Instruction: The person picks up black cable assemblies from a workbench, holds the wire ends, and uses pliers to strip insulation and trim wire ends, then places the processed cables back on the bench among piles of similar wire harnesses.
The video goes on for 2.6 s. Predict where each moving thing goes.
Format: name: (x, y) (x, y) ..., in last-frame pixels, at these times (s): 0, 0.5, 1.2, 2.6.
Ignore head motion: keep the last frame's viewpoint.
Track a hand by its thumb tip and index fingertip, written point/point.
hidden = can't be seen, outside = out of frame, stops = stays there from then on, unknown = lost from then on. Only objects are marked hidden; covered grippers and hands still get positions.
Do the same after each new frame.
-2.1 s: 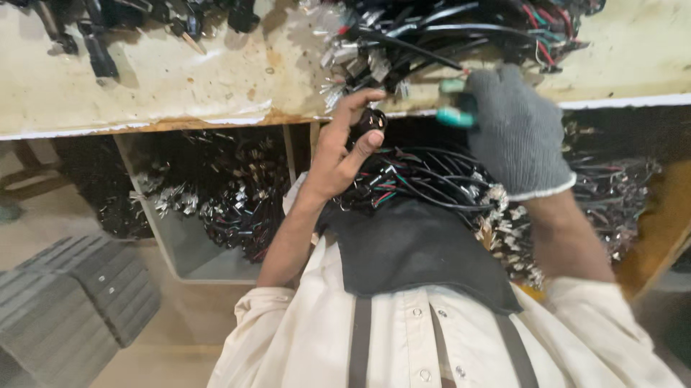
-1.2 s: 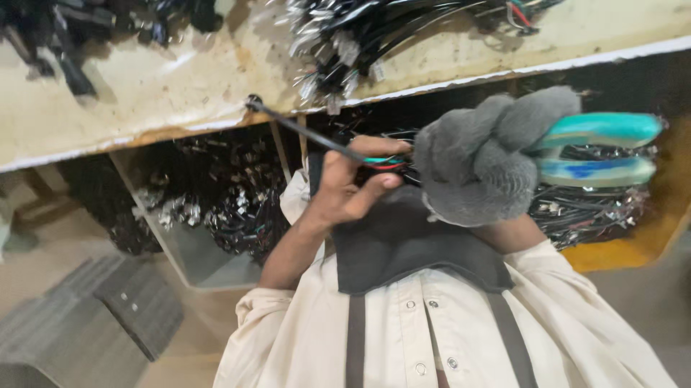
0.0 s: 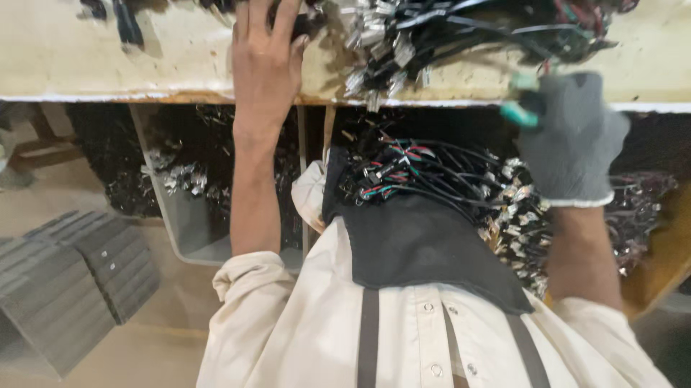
teal-handled pliers: (523, 100) (625, 96) (675, 231) (495, 102)
black ignition switch: (307, 24) (407, 149) (417, 171) hidden
black cable with coloured wires: (486, 32) (524, 45) (420, 88) hidden
left hand: (297, 49)/(294, 4) (415, 164)/(419, 119) (419, 186)/(427, 161) outside
right hand: (521, 94)/(542, 82) (538, 97)/(556, 98) (493, 180)/(495, 181) (501, 105)/(519, 97)

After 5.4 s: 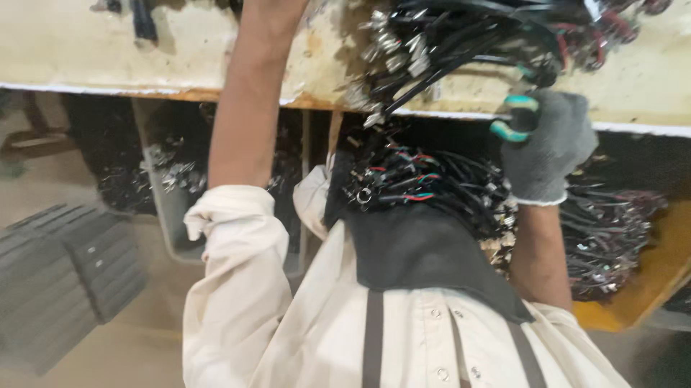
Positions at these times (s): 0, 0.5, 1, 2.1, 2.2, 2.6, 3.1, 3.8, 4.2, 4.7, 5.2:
teal-handled pliers: (516, 119) (551, 160) (567, 96) (464, 234) (511, 213) (640, 192) hidden hidden (541, 117) (489, 108) (446, 213)
black ignition switch: hidden hidden (405, 158) (444, 171) (451, 167) (441, 179) hidden hidden hidden hidden hidden
black cable with coloured wires: hidden hidden (499, 23) (504, 103) (519, 102) (505, 109) (399, 118) hidden hidden hidden hidden
black ignition switch: hidden hidden hidden hidden hidden hidden hidden hidden hidden (373, 154) (416, 164)
black cable with coloured wires: hidden hidden hidden hidden hidden hidden hidden hidden (420, 81) (442, 108) (396, 130)
right hand: (512, 113)/(528, 102) (526, 117)/(542, 116) (552, 96)/(557, 89) (462, 207)/(458, 198) (475, 195)/(480, 186) (483, 169)/(492, 155) (463, 28)/(461, 43) unknown

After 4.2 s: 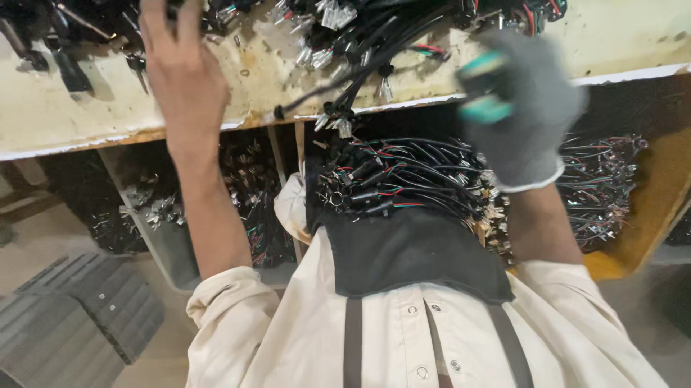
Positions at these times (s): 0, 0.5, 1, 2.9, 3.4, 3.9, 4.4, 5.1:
teal-handled pliers: (484, 88) (441, 84) (411, 203) (459, 73) (391, 71) (364, 131) (531, 40) (419, 90)
black ignition switch: hidden (319, 161) (373, 159) hidden hidden hidden hidden hidden
black cable with coloured wires: (356, 75) (393, 94) (345, 130) hidden hidden hidden hidden hidden
black ignition switch: hidden hidden hidden hidden (356, 121) (320, 86) (303, 136) (373, 139)
black cable with coloured wires: hidden hidden hidden (450, 67) (346, 96) (356, 101) hidden hidden
left hand: (191, 43)/(187, 3) (289, 153)/(301, 118) (393, 156)/(401, 137) outside (371, 110)/(356, 86) (332, 85)/(333, 84) (315, 154)/(301, 123) (376, 151)/(384, 125)
right hand: (458, 70)/(462, 39) (462, 85)/(466, 72) (416, 160)/(410, 149) (459, 81)/(484, 60) (385, 76)/(403, 54) (374, 129)/(380, 107) (479, 20)/outside (445, 93)/(442, 71)

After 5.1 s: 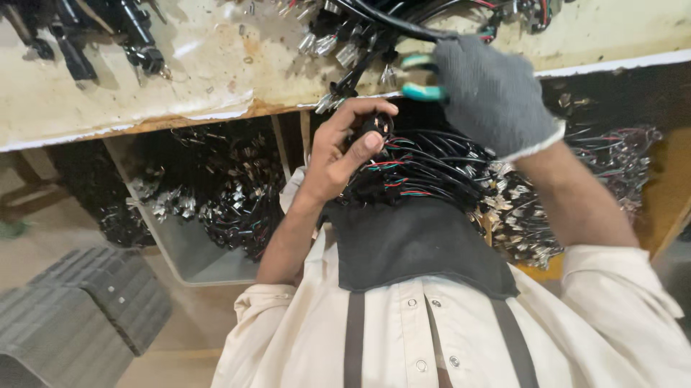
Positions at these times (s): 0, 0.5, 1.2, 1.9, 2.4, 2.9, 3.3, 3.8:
teal-handled pliers: (423, 79) (444, 118) (456, 53) (461, 48) (445, 76) (473, 177) (575, 138) (475, 43)
black ignition switch: (375, 127) (385, 140) hidden hidden hidden hidden hidden hidden
black cable with coloured wires: (391, 22) (346, 72) hidden hidden hidden hidden hidden hidden
black ignition switch: hidden hidden hidden hidden (230, 16) (364, 141) (378, 150) hidden
black cable with coloured wires: hidden (404, 22) (389, 8) outside (375, 24) (391, 53) (324, 75) hidden
black cable with coloured wires: hidden hidden hidden hidden (410, 33) (410, 33) (410, 33) (393, 42)
left hand: (378, 139)/(387, 113) (395, 143)/(393, 121) (376, 135)/(374, 108) unknown
right hand: (450, 81)/(447, 59) (410, 131)/(417, 121) (475, 53)/(477, 29) (463, 45)/(478, 23) (457, 73)/(464, 54) (415, 125)/(413, 118) (426, 142)/(431, 132) (460, 51)/(479, 28)

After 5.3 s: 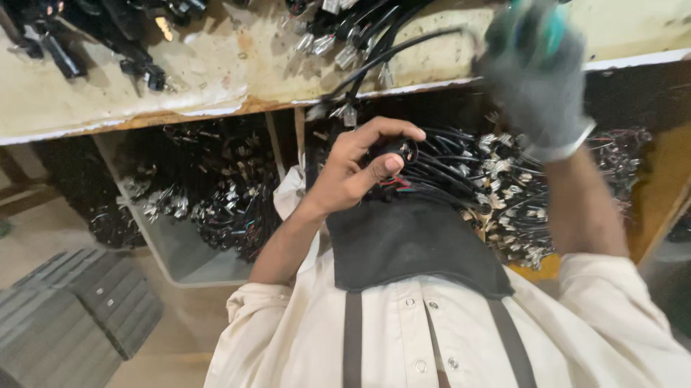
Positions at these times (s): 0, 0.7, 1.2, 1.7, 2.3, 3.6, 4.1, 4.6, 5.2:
teal-handled pliers: (534, 32) (612, 179) (517, 24) (508, 57) (562, 99) (582, 93) (517, 15) (564, 52) (486, 71)
black ignition switch: (397, 151) (393, 173) hidden hidden hidden hidden hidden hidden hidden
black cable with coloured wires: (399, 47) (346, 144) hidden hidden hidden hidden hidden hidden hidden
black ignition switch: hidden hidden hidden hidden (374, 181) (391, 172) hidden hidden hidden
black cable with coloured wires: hidden hidden hidden (448, 1) (471, 25) (390, 85) hidden hidden hidden
left hand: (398, 160)/(412, 135) (402, 184)/(406, 151) (367, 183)/(366, 152) (221, 10)/outside (408, 193)/(406, 157) (408, 192)/(407, 145) (382, 190)/(389, 156) outside (277, 107)/(251, 66)
right hand: (470, 53)/(474, 35) (445, 161)/(453, 145) (526, 33)/(546, 20) (504, 63)/(516, 59) (487, 107)/(486, 107) (435, 130)/(435, 136) (517, 20)/outside (557, 25)/(566, 14) (481, 62)/(496, 36)

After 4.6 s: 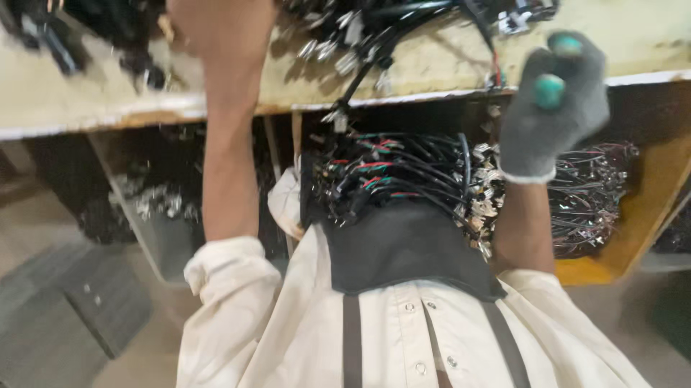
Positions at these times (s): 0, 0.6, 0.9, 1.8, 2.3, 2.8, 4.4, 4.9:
teal-handled pliers: (557, 69) (482, 83) (506, 151) (580, 103) (482, 56) (455, 76) (550, 76) (461, 72)
black ignition switch: hidden (265, 92) (391, 151) (401, 193) hidden hidden hidden hidden
black cable with coloured wires: (480, 27) (472, 21) (439, 60) (397, 89) hidden hidden hidden hidden
black cable with coloured wires: hidden hidden hidden hidden (442, 5) (413, 23) hidden hidden
left hand: outside (277, 113)/(252, 72) (413, 177)/(412, 132) (427, 202)/(429, 120) (278, 53)/(286, 19) outside (391, 175)/(426, 137) unknown
right hand: (551, 43)/(560, 33) (477, 74)/(492, 50) (449, 129)/(467, 116) (423, 129)/(432, 128) (475, 35)/(489, 29) (454, 81)/(461, 42) (466, 75)/(480, 71) (467, 61)/(481, 57)

